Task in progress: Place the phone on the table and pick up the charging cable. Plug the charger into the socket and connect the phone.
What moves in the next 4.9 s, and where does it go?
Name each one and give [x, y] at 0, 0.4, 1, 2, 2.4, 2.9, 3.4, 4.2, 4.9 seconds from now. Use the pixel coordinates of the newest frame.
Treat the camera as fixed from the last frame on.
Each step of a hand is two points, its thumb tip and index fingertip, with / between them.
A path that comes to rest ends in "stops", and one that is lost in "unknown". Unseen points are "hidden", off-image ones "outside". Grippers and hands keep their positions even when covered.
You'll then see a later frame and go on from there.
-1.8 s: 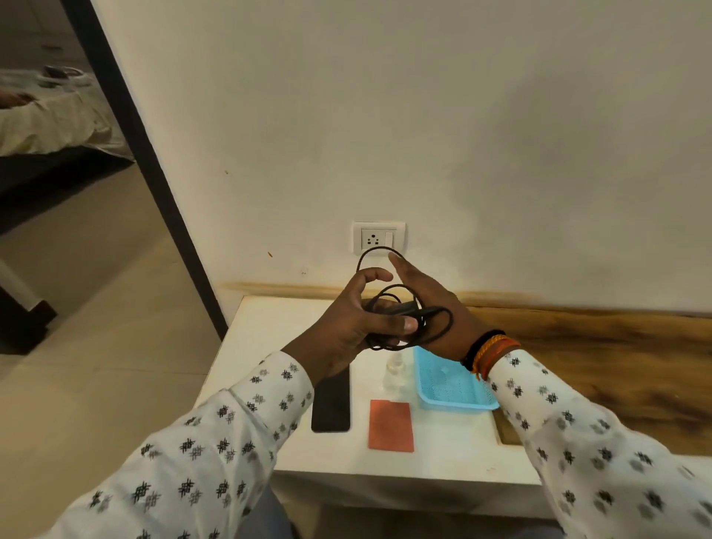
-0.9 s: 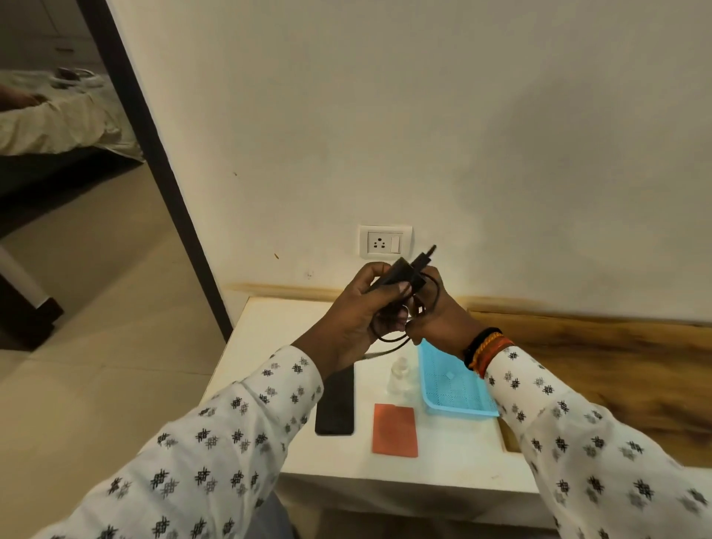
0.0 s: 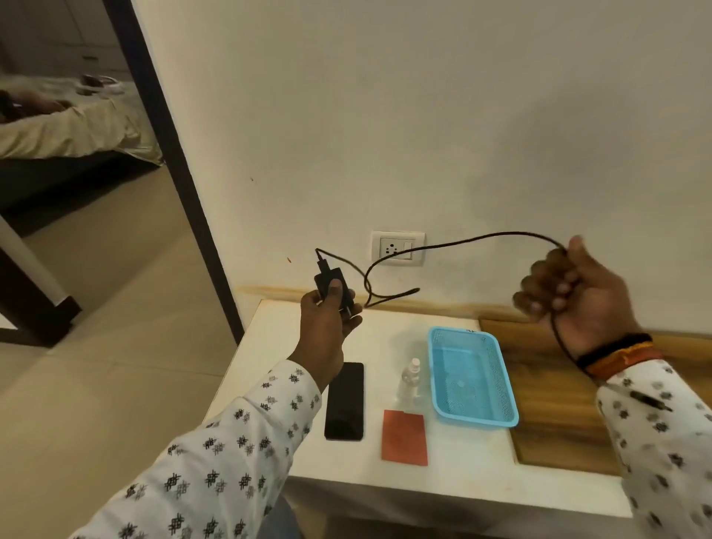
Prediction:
black charger with cable: [333, 287] hidden hidden [347, 243] [382, 244] [538, 186] [593, 205] [431, 262] [396, 265]

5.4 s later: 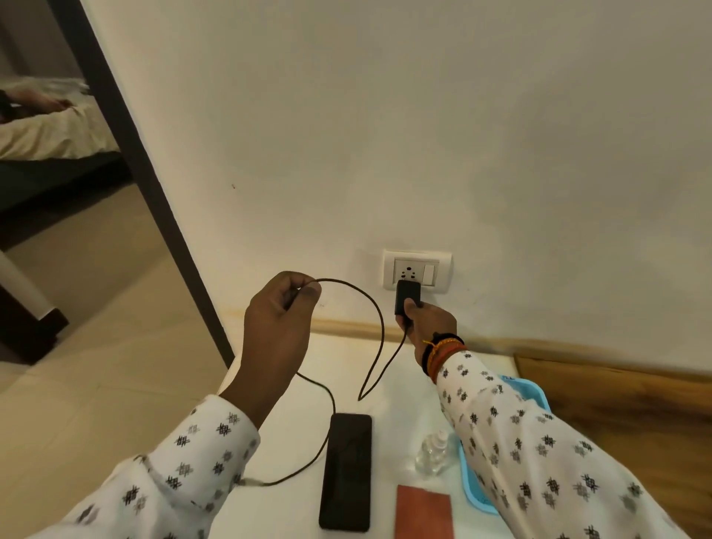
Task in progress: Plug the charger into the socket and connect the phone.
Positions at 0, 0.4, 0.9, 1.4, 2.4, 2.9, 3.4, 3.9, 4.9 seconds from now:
black smartphone: [347, 471] [347, 471] [347, 471] [347, 471] [347, 471] [347, 471] [348, 453] [343, 475] [290, 347]
left hand: [312, 284]/[319, 292] [311, 293]/[317, 300] [308, 316]/[320, 323] [309, 321]/[296, 344] [289, 378]/[293, 378] [334, 476]/[313, 480] [369, 486]/[329, 458] [351, 496]/[331, 470] [309, 341]/[303, 334]
right hand: [405, 304]/[407, 306] [404, 292]/[405, 298] [411, 279]/[412, 295] [357, 298]/[361, 335] [318, 453]/[308, 426] [398, 486]/[391, 474] [423, 483]/[424, 465] [419, 442]/[421, 429] [325, 411]/[317, 409]

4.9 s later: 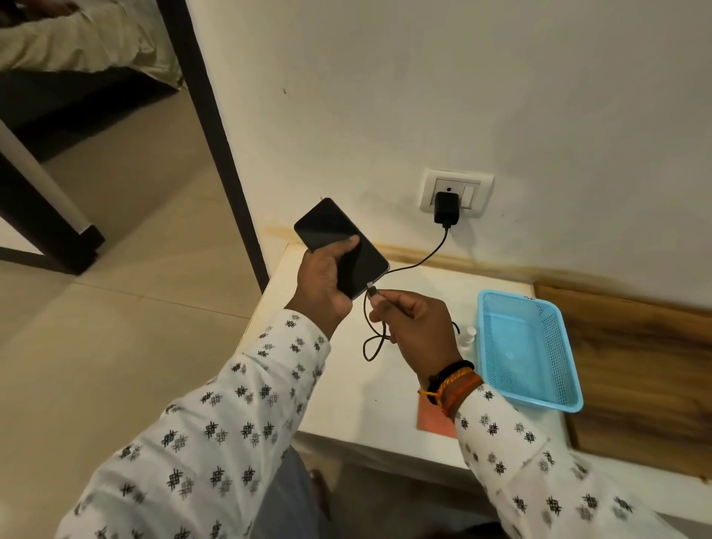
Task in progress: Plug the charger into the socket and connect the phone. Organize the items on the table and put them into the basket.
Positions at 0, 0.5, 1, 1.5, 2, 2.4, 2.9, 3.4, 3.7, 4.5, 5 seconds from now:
black smartphone: [342, 248] [342, 252] [345, 248] [351, 241] [350, 239] [327, 244] [303, 255] [314, 257] [324, 256] stops
left hand: [362, 242]/[351, 239] [360, 244]/[350, 243] [367, 243]/[348, 237] [374, 242]/[348, 231] [373, 244]/[348, 232] [346, 235]/[323, 234] [292, 259]/[303, 251] [308, 266]/[312, 258] [315, 268]/[319, 260] [323, 274]/[320, 265] [324, 269]/[326, 263]
right hand: [377, 297]/[370, 296] [382, 298]/[375, 300] [379, 298]/[373, 300] [382, 295]/[374, 304] [381, 290]/[373, 301] [418, 252]/[416, 254] [452, 246]/[464, 221] [458, 232]/[452, 207] [469, 210]/[474, 196] [470, 276]/[459, 271] [476, 282]/[466, 278]

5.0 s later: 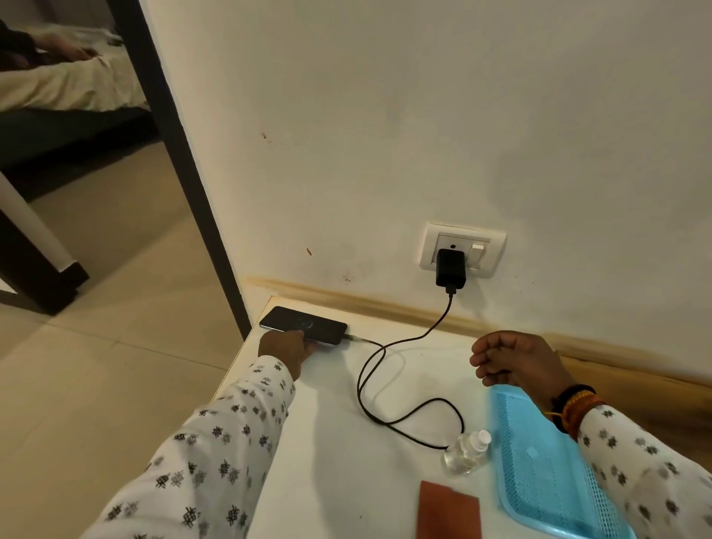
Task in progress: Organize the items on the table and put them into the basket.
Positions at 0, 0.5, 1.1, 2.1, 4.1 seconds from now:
left hand: [308, 330]/[311, 323] [316, 355]/[320, 353] [400, 417]/[393, 411] [399, 461]/[378, 396] unknown
right hand: [488, 360]/[475, 355] [482, 356]/[468, 352] [496, 360]/[480, 353] [525, 401]/[508, 384] unknown

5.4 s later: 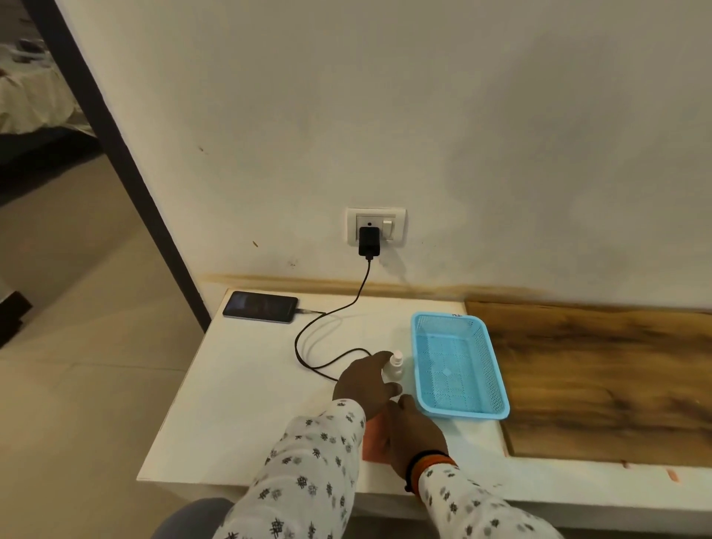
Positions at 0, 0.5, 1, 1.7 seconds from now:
orange folded cloth: [375, 440] [391, 436] [445, 379] [455, 349]
right hand: [386, 430]/[386, 406] [396, 413]/[393, 409] [464, 376]/[461, 380] [472, 354]/[476, 351]

